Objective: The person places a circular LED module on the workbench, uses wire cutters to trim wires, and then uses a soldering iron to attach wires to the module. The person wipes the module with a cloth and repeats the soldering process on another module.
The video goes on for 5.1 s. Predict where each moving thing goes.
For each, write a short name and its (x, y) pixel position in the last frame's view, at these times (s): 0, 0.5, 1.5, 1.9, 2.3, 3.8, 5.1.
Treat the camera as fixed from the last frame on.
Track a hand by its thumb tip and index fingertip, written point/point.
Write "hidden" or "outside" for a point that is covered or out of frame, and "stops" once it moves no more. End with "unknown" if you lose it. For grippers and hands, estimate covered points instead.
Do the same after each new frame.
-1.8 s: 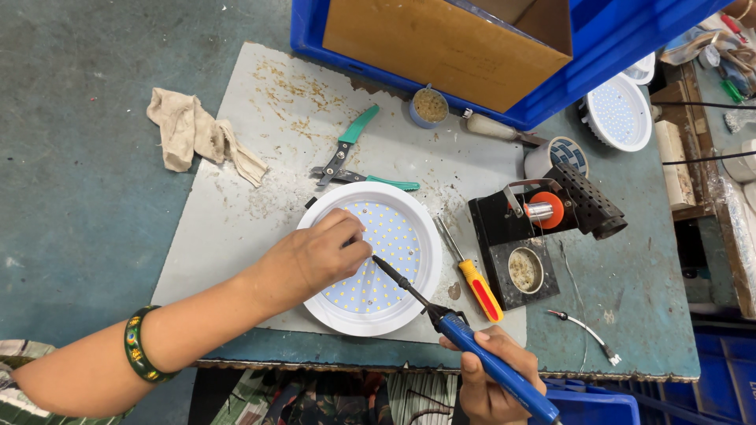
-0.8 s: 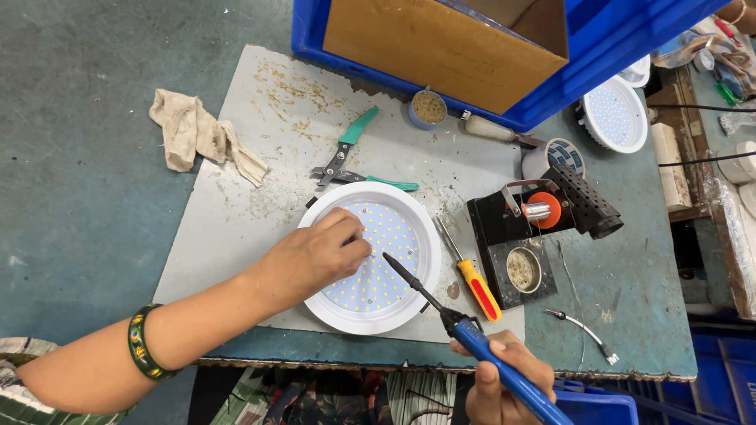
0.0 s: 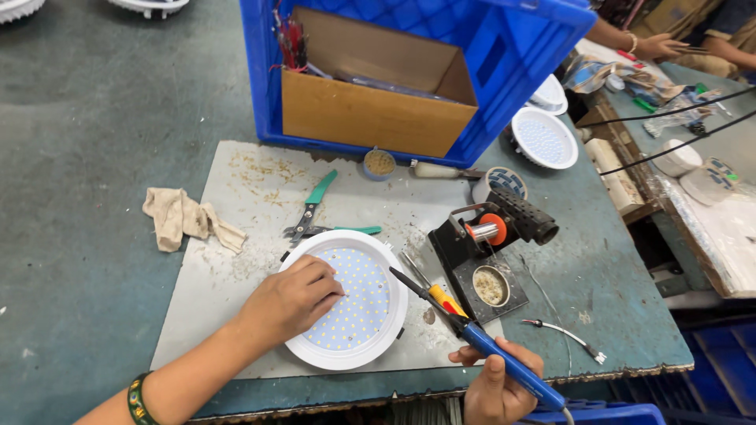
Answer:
blue soldering iron: (482, 341) (555, 357) (537, 349) (525, 342) (518, 341) (509, 329) (511, 327)
round white LED module: (343, 299) (332, 286) (323, 267) (346, 301) stops
left hand: (336, 300)/(336, 292) (351, 350)/(375, 326) (260, 313)/(289, 309) (294, 281)/(297, 266) (325, 276)/(317, 267) (325, 280)/(323, 272) (339, 304)/(346, 302)
right hand: (496, 361)/(505, 341) (569, 375)/(571, 359) (547, 368)/(557, 357) (539, 362)/(547, 351) (533, 360)/(541, 349) (532, 349)/(535, 340) (534, 337)/(519, 336)

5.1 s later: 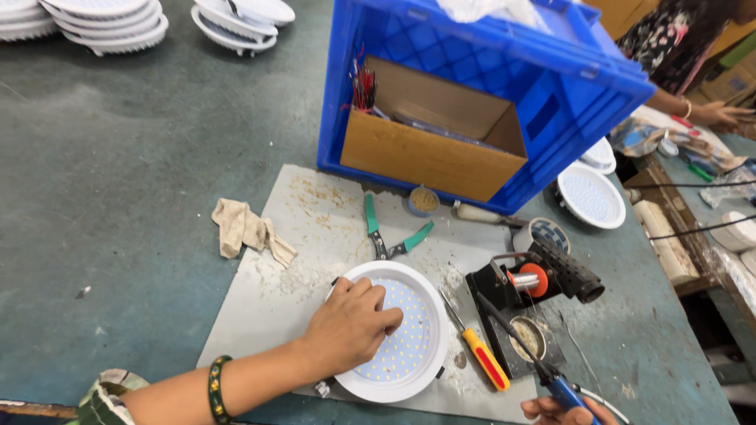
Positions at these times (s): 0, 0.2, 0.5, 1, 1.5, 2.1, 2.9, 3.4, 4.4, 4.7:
blue soldering iron: (553, 380) (559, 381) (557, 381) (578, 402) (582, 401) (560, 388) (575, 391) (568, 400) (563, 389) (570, 399)
left hand: (382, 328)/(389, 327) (380, 324)/(388, 320) (389, 325)/(392, 314) (392, 325)/(392, 315) (390, 319)/(393, 311) (394, 339)/(398, 327) (391, 326)/(386, 316) (398, 323)/(396, 315) stops
right hand: (578, 394)/(561, 391) (575, 383)/(552, 385) (583, 391)/(580, 387) outside/(606, 416) outside/(610, 422) (592, 410)/(588, 411) (596, 412)/(600, 405) (593, 422)/(595, 417) (592, 417)/(591, 414) outside/(599, 421)

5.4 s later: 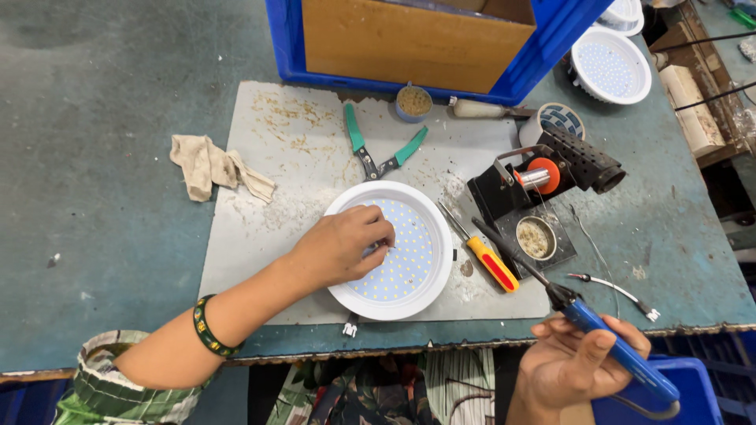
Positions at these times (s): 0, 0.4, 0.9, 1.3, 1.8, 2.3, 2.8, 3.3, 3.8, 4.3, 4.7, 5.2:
blue soldering iron: (579, 314) (574, 313) (573, 305) (564, 304) (565, 303) (561, 300) (565, 304) (568, 307) (569, 309) (556, 301) (544, 311) (532, 323)
round white LED module: (386, 250) (386, 250) (386, 250) (386, 250) (386, 250) (386, 250) (386, 250) (386, 250) (371, 273) stops
left hand: (383, 252)/(384, 244) (380, 261)/(386, 253) (389, 255)/(390, 245) (389, 257)/(389, 248) (382, 260)/(386, 246) (382, 262)/(381, 253) (379, 261)/(376, 252) (383, 259)/(383, 250) (368, 274)/(370, 264) (367, 272)/(365, 263) (371, 279)/(370, 271) (370, 273)/(373, 264)
right hand: (610, 340)/(608, 327) (603, 335)/(601, 324) (604, 331)/(600, 323) (601, 328)/(598, 320) (601, 326)/(596, 322) (597, 323)/(594, 317) (603, 326)/(599, 318) (605, 328)/(599, 325) (607, 331)/(601, 325) (591, 322)/(586, 312) (573, 326)/(575, 315) (560, 334)/(561, 320)

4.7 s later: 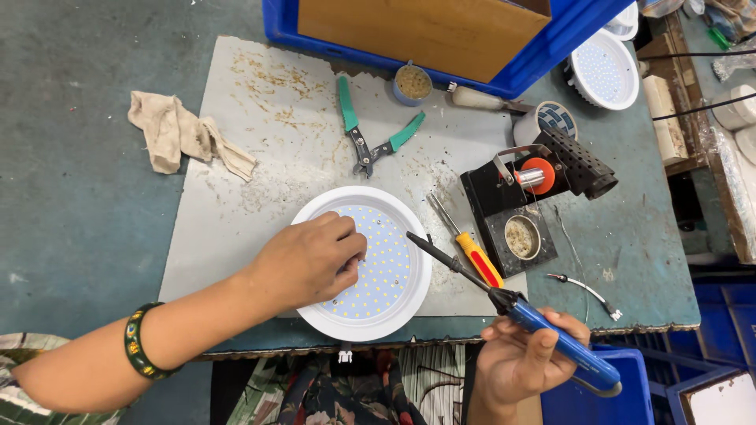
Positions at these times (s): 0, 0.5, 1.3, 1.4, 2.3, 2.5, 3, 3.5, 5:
blue soldering iron: (523, 315) (510, 325) (486, 318) (486, 318) (474, 310) (474, 310) (469, 317) (502, 316) (613, 219)
left hand: (353, 266)/(353, 258) (352, 260)/(356, 250) (350, 269)/(349, 258) (348, 269)/(348, 258) (345, 272)/(347, 262) (340, 269)/(351, 260) (338, 272)/(349, 262) (336, 274)/(345, 264) (354, 260)/(350, 248)
right hand: (552, 334)/(552, 321) (538, 340)/(538, 325) (509, 330)/(514, 318) (508, 327)/(512, 316) (489, 317)/(498, 306) (488, 316)/(497, 305) (479, 329)/(493, 314) (526, 327)/(534, 316) (602, 233)/(609, 227)

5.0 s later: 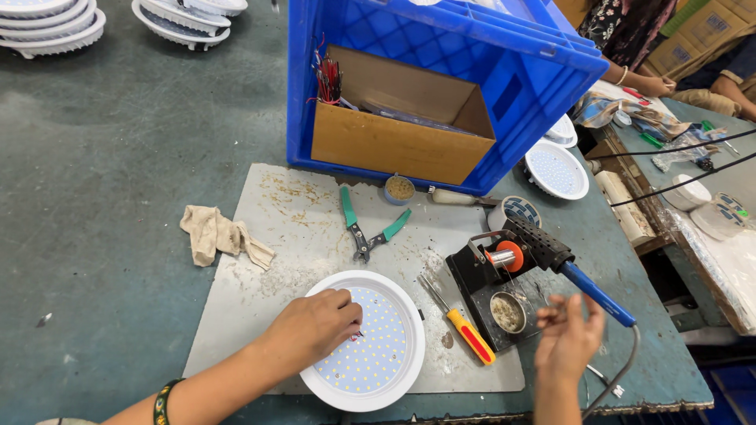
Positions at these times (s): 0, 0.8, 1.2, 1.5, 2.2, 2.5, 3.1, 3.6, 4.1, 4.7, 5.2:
round white LED module: (360, 340) (360, 340) (360, 340) (365, 350) (36, 298) outside outside stops
round white LED module: hidden (244, 108) (244, 108) (244, 108) (244, 108) (244, 108) (244, 108) (251, 100) (210, 100) (382, 344) (364, 319)
left hand: (356, 336)/(352, 325) (352, 338)/(346, 329) (366, 335)/(358, 328) (344, 417)/(376, 370) (93, 332)/(83, 306) (16, 220)/(4, 191) (246, 141)/(232, 121) (224, 107)/(208, 115) (168, 124)/(185, 132) (306, 297)/(329, 283) (313, 294)/(320, 291)
right hand: (576, 299)/(582, 293) (364, 404)/(398, 350) (371, 407)/(401, 357) (381, 409)/(410, 363) (413, 372)/(431, 352) (411, 372)/(428, 353) (391, 387)/(407, 375) (399, 373)/(405, 364) (393, 375)/(403, 366) (376, 365)/(393, 330) (395, 379)/(401, 347)

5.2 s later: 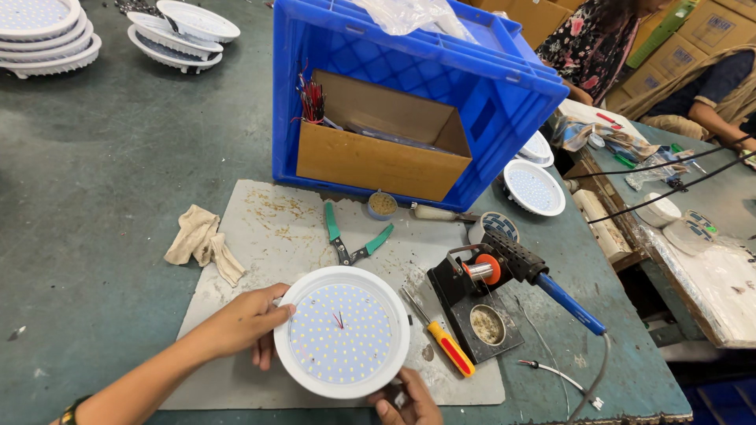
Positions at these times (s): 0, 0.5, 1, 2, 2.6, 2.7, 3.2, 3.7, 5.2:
beige cloth rag: (202, 242) (202, 242) (223, 255) (335, 328) (335, 324) (335, 325) (333, 323) (330, 321) (329, 316)
left hand: (292, 308)/(301, 307) (223, 253)/(216, 224) (210, 238)/(207, 249) (324, 329)/(338, 312) (316, 329)/(334, 310) (313, 328)/(333, 309) (313, 327)/(333, 309) (313, 325)/(331, 308) (331, 331)/(337, 313)
right hand: (378, 396)/(385, 364) (380, 390)/(383, 381) (385, 393)/(385, 385) (380, 378)/(377, 371) (366, 387)/(370, 373) (354, 396)/(369, 375) (351, 398)/(367, 376) stops

